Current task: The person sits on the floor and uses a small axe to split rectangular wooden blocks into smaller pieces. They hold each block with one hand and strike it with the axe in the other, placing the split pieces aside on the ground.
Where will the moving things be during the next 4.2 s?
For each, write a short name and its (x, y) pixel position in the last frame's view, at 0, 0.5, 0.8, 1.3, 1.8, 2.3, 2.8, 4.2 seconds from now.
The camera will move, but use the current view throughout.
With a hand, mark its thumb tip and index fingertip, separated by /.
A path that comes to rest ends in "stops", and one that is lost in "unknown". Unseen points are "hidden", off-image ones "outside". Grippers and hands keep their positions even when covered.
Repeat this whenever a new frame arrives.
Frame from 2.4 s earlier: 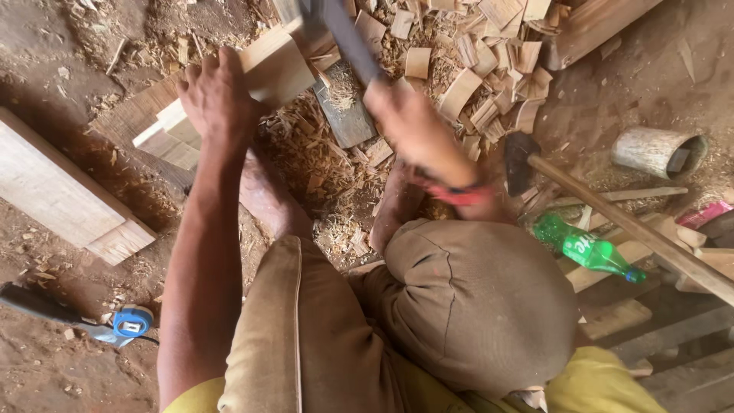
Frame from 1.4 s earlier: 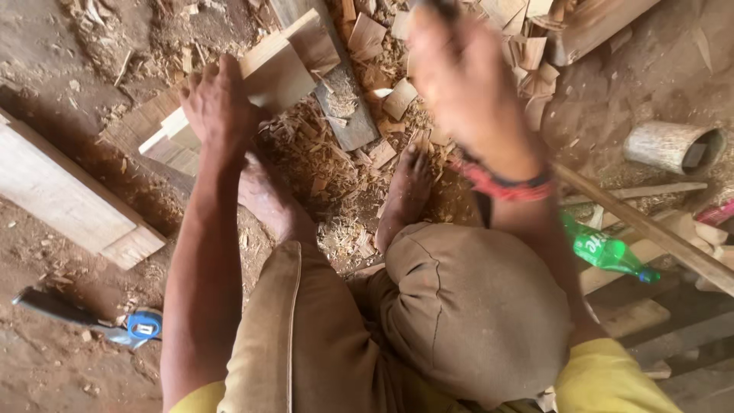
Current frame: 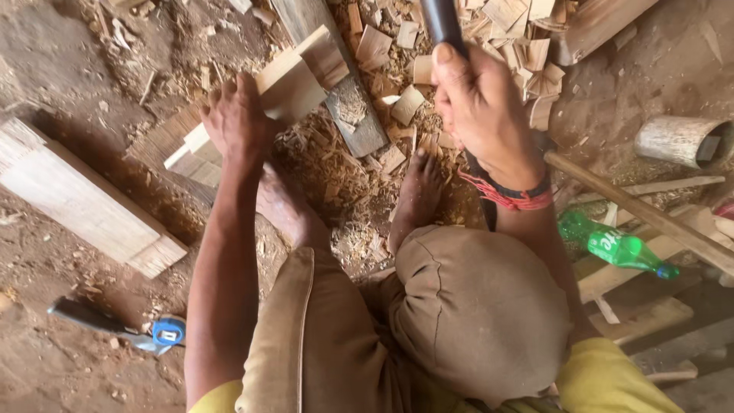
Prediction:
small axe with dark handle: (445, 32) (453, 8) (360, 70) (359, 82) (356, 83) (377, 71) (407, 41) (369, 66)
right hand: (446, 75)/(434, 98) (453, 47)/(441, 79) (382, 104)/(383, 126) (375, 111)/(380, 133) (381, 109)/(385, 132) (391, 96)/(398, 125) (418, 79)/(420, 109) (383, 110)/(385, 131)

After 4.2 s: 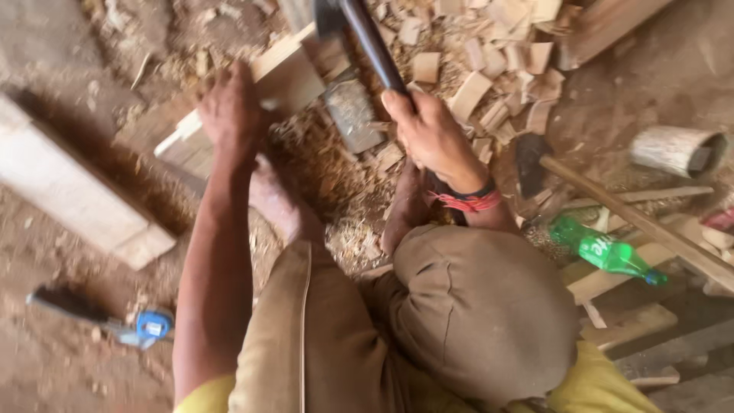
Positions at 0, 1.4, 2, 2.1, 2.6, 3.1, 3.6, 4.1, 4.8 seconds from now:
small axe with dark handle: (381, 60) (417, 33) (385, 55) (364, 95) (369, 85) (405, 42) (409, 47) (414, 31) (366, 66)
right hand: (393, 106)/(393, 127) (423, 80)/(420, 102) (402, 101)/(403, 121) (380, 124)/(382, 143) (389, 121)/(394, 141) (416, 83)/(418, 107) (418, 87)/(420, 110) (411, 73)/(411, 98) (384, 96)/(386, 120)

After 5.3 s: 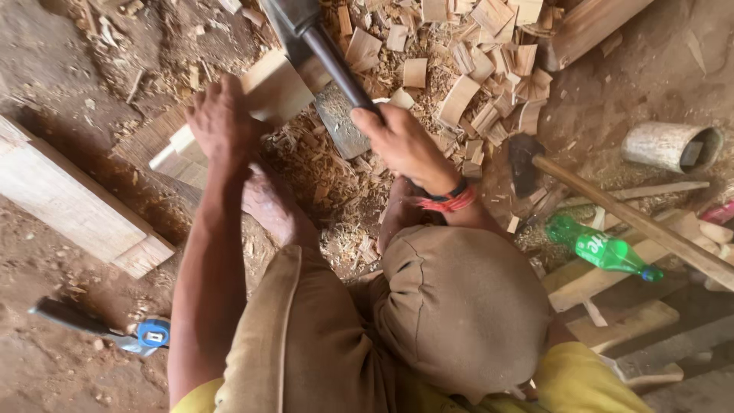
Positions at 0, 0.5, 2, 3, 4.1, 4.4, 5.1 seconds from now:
small axe with dark handle: (344, 78) (348, 86) (391, 46) (441, 51) (430, 51) (341, 86) (370, 61)
right hand: (358, 106)/(369, 131) (361, 106)/(367, 131) (384, 67)/(391, 102) (415, 49)/(421, 87) (412, 65)/(415, 95) (354, 111)/(366, 132) (389, 94)/(389, 116)

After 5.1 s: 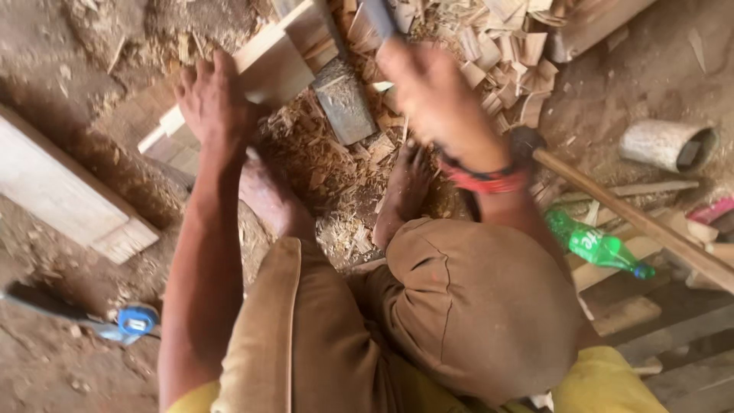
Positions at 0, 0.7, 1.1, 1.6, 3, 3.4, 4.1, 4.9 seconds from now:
small axe with dark handle: (383, 21) (484, 118) (376, 52) (365, 42) (419, 2) (358, 81) (394, 91) (404, 99)
wooden block with notched ends: (239, 83) (238, 74) (230, 75) (231, 79) (237, 75) (232, 85) (188, 89) (243, 82)
left hand: (270, 112)/(221, 60) (269, 106)/(223, 52) (267, 105)/(217, 49) (263, 108)/(214, 51) (264, 106)/(220, 58) (265, 111)/(218, 60) (192, 101)/(154, 105) (284, 109)/(246, 32)
right hand: (403, 60)/(399, 86) (446, 13)/(443, 51) (386, 81)/(396, 108) (372, 61)/(376, 89) (409, 35)/(406, 67) (383, 123)/(386, 138) (408, 131)/(421, 143) (416, 135)/(426, 148)

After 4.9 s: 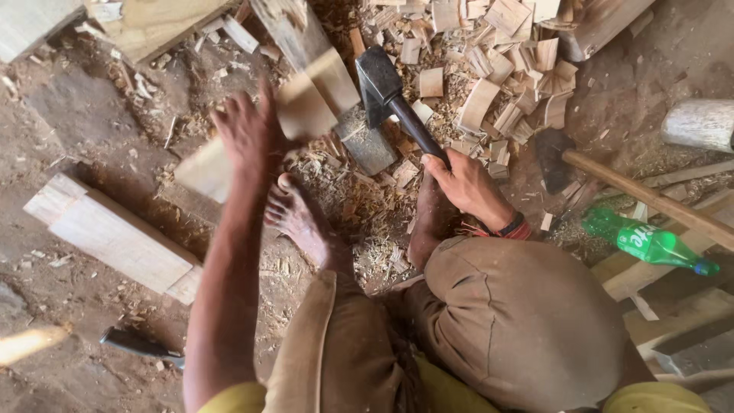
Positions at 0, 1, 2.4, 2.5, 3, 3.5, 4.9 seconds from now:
small axe with dark handle: (413, 124) (420, 81) (373, 79) (384, 73) (374, 74) (377, 66) (375, 68)
wooden block with notched ends: (264, 128) (274, 132) (271, 133) (275, 136) (267, 127) (273, 123) (279, 118)
left hand: (302, 147)/(263, 84) (307, 150)/(278, 115) (304, 144)/(276, 105) (306, 144)/(278, 102) (305, 145)/(272, 91) (306, 140)/(271, 93) (298, 131)/(274, 96)
right hand: (428, 157)/(440, 168) (443, 125)/(445, 144) (395, 99)/(406, 124) (404, 99)/(413, 125) (392, 98)/(398, 122) (392, 89)/(406, 119) (397, 99)/(405, 125)

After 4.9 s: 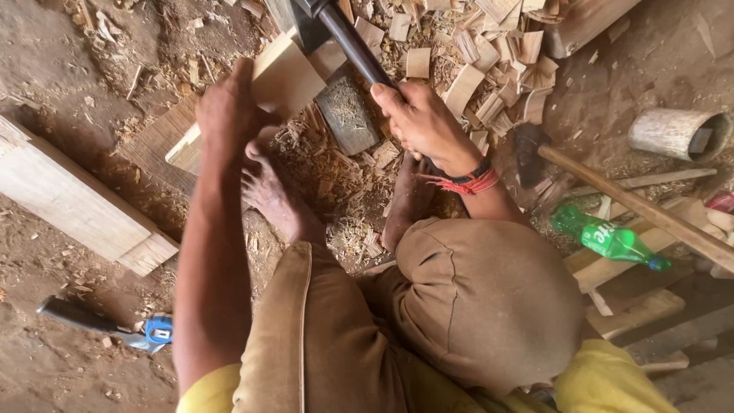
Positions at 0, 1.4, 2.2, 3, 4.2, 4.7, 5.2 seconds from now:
small axe with dark handle: (360, 55) (391, 32) (399, 6) (344, 63) (350, 16) outside outside
left hand: (276, 116)/(253, 78) (276, 129)/(244, 87) (275, 129)/(245, 91) (276, 133)/(243, 88) (275, 125)/(244, 79) (268, 123)/(240, 81) (264, 121)/(236, 84)
right hand: (380, 87)/(386, 114) (405, 65)/(401, 96) (402, 52)/(406, 82) (362, 91)/(372, 113) (387, 70)/(387, 92) (420, 18)/(418, 52) (417, 36)/(414, 70)

